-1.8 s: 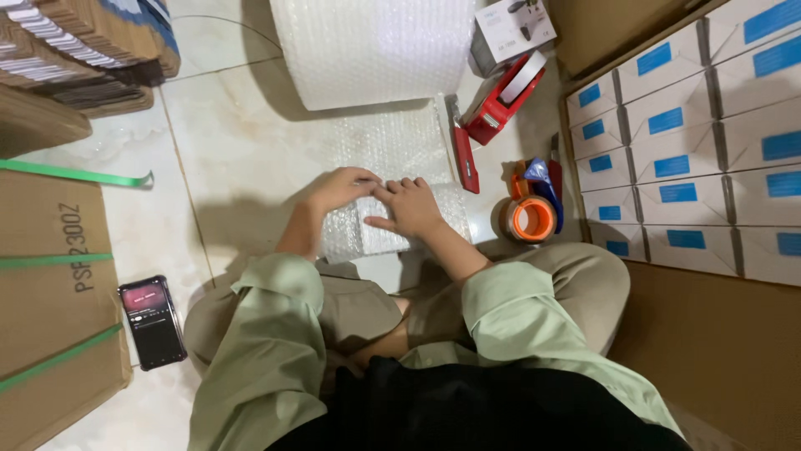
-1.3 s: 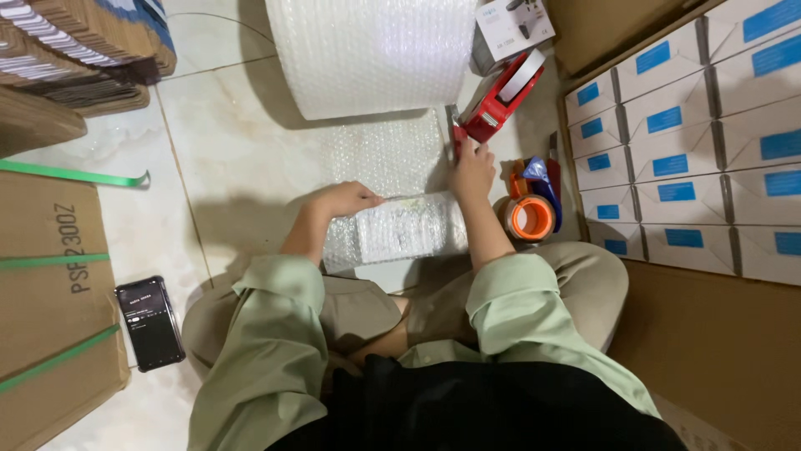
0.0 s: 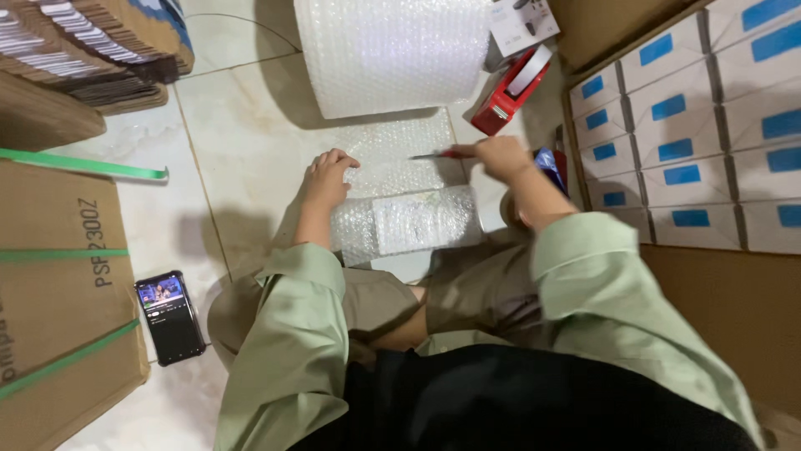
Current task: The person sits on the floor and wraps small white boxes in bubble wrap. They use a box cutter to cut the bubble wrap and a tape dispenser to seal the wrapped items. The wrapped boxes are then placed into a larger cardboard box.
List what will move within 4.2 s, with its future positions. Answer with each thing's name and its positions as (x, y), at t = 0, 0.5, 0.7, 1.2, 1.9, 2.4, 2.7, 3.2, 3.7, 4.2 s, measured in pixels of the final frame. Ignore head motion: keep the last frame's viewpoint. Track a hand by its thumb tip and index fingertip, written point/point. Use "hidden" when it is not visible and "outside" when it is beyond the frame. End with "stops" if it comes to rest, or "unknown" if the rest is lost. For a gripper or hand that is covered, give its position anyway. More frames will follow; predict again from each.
small white box: (411, 223) (411, 223) (410, 223) (416, 253) (414, 247) (399, 195) stops
sheet of bubble wrap: (403, 215) (408, 217) (407, 217) (415, 237) (418, 234) (402, 194) (398, 196) (401, 194) (406, 185) (404, 191)
red box cutter: (452, 154) (488, 167) stops
left hand: (348, 187)/(356, 168) (358, 190)/(366, 168) (366, 193)/(375, 168) (369, 182)/(368, 154) (394, 201)/(395, 209) (399, 199)/(396, 184) (393, 213)/(396, 198) (398, 210)/(405, 201) (404, 207)/(410, 199) (398, 209)/(407, 203)
right hand: (484, 163)/(470, 157) (491, 174)/(486, 146) (393, 209)/(396, 196) (391, 238)/(395, 221) (395, 237)/(397, 212) (404, 205)/(402, 205) (404, 201)/(405, 196) (477, 140)/(477, 131) (495, 91)/(495, 96) (474, 119)/(472, 122)

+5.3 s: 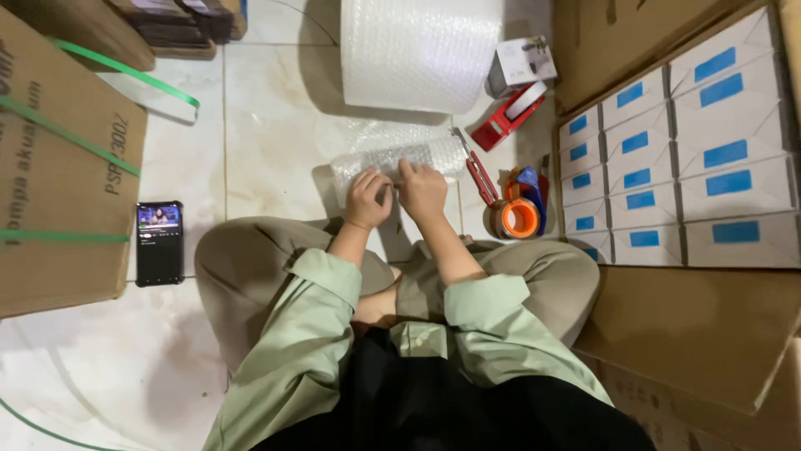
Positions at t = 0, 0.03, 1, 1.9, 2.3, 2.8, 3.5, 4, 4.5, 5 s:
small white box: (397, 169) (397, 167) (420, 207) (411, 194) (410, 202) (408, 209) (415, 212) (424, 216) (415, 209) (417, 202)
sheet of bubble wrap: (397, 169) (397, 167) (421, 203) (412, 188) (411, 197) (409, 204) (415, 212) (424, 216) (415, 209) (417, 202)
left hand: (390, 185)/(391, 185) (386, 184)/(387, 185) (416, 234)/(395, 178) (412, 211)/(393, 180) (410, 202)/(399, 199) (409, 197)/(411, 173) (408, 194)/(408, 193) (419, 213)/(425, 196) (412, 210)/(422, 205) (420, 211)/(424, 204)
right hand: (400, 177)/(401, 167) (395, 179)/(395, 160) (455, 192)/(446, 182) (423, 204)/(442, 172) (417, 202)/(427, 199) (421, 185)/(437, 180) (420, 195)/(421, 182) (424, 200)/(418, 182) (501, 134)/(504, 134) (500, 125)/(502, 133)

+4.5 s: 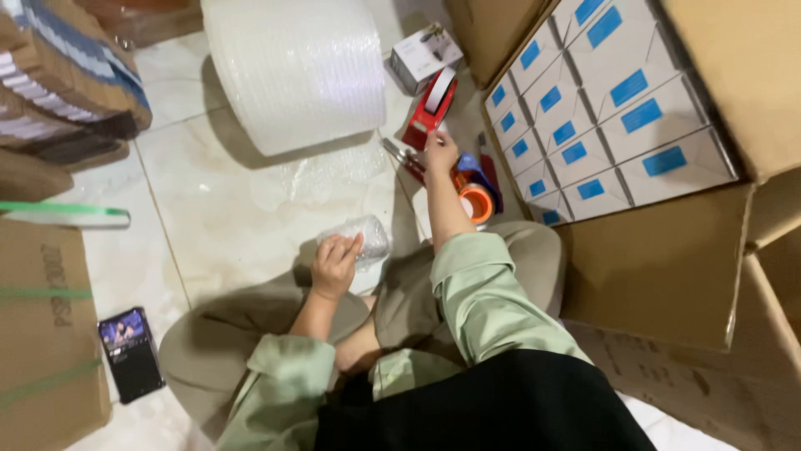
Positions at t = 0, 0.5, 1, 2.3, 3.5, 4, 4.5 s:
left hand: (355, 246)/(362, 238) (363, 244)/(364, 236) (362, 245)/(363, 236) (355, 245)/(351, 239) (352, 282)/(341, 222) (353, 279)/(335, 222) (355, 279)/(347, 223)
right hand: (429, 132)/(432, 131) (424, 124)/(428, 132) (385, 142)/(386, 146) (355, 250)/(381, 253) (377, 255)/(358, 202) (381, 248)/(373, 247) (361, 270)/(365, 252)

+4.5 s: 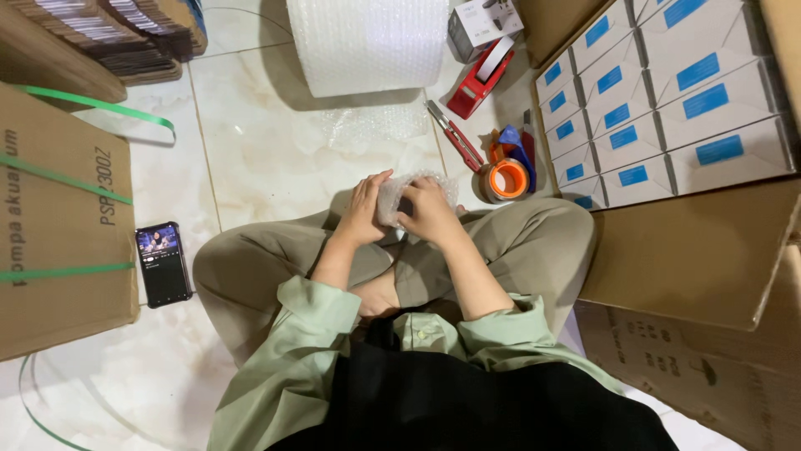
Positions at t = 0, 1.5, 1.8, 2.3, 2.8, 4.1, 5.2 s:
small white box: (403, 204) (379, 190) (381, 189) (378, 194) (388, 185) (385, 177) (375, 181)
sheet of bubble wrap: (408, 200) (379, 182) (381, 184) (378, 194) (388, 185) (385, 177) (375, 181)
left hand: (388, 228)/(392, 170) (379, 181)/(369, 176) (378, 184)/(375, 166) (381, 184)/(369, 186) (383, 196)/(386, 176) (380, 185)/(394, 182) (377, 185)/(358, 154)
right hand: (397, 219)/(403, 202) (386, 173)/(389, 173) (384, 177)/(391, 154) (391, 181)/(393, 172) (387, 178)/(390, 180) (437, 111)/(434, 112) (515, 163)/(526, 148)

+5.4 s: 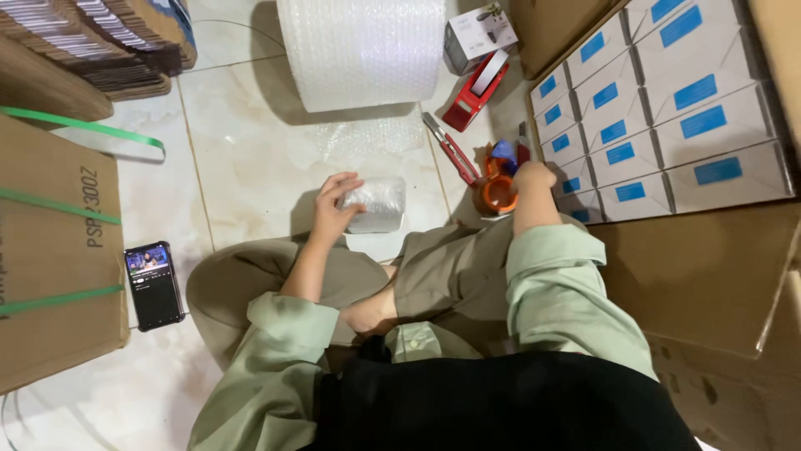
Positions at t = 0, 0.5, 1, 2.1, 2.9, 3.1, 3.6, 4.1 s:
small white box: (374, 204) (377, 218) (353, 204) (329, 184) (324, 198) (316, 191) (330, 188) (338, 188)
sheet of bubble wrap: (374, 204) (377, 218) (353, 204) (329, 184) (324, 198) (316, 191) (330, 188) (338, 188)
orange and blue tape dispenser: (501, 180) (428, 215) (392, 211) (379, 204) (380, 217) (380, 213) (406, 217) (408, 216)
left hand: (371, 206)/(363, 182) (380, 215)/(379, 191) (352, 224)/(360, 169) (314, 190)/(319, 151) (306, 204)/(308, 166) (351, 228)/(370, 193) (319, 197)/(323, 160) (328, 198)/(329, 159)
right hand: (518, 184)/(527, 177) (435, 235)/(415, 199) (404, 241)/(384, 196) (395, 234)/(371, 193) (394, 244)/(373, 208) (395, 242)/(374, 207) (419, 241)/(399, 207) (410, 229)/(392, 208)

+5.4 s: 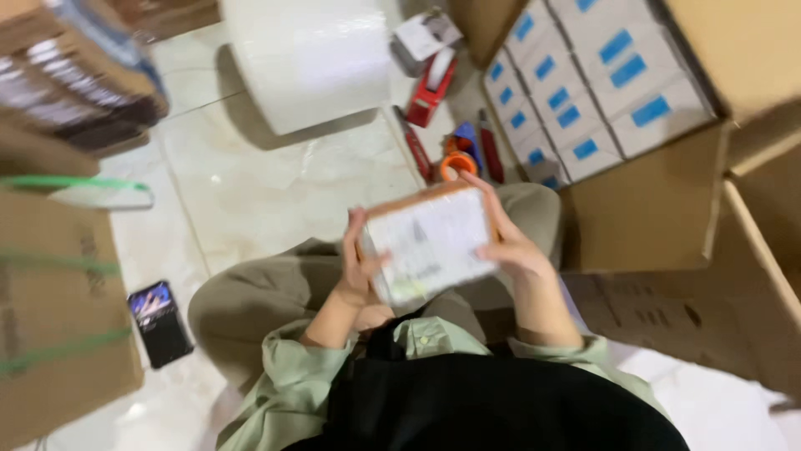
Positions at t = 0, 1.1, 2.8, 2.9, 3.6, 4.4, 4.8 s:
small white box: (428, 243) (776, 190) (673, 197) (660, 197) (688, 181) hidden hidden
sheet of bubble wrap: (428, 243) (776, 190) (673, 197) (660, 197) (688, 181) hidden hidden
left hand: (385, 255)/(357, 217) (725, 291)/(785, 292) (776, 306)/(791, 291) (773, 305)/(797, 292) (726, 322)/(800, 297) (356, 165)/(346, 152) (339, 170)/(329, 153)
right hand: (470, 258)/(467, 168) (790, 168)/outside (706, 219)/(706, 214) (654, 233)/(677, 217) (632, 231)/(633, 221) (375, 119)/(363, 118) (302, 158)/(295, 136)

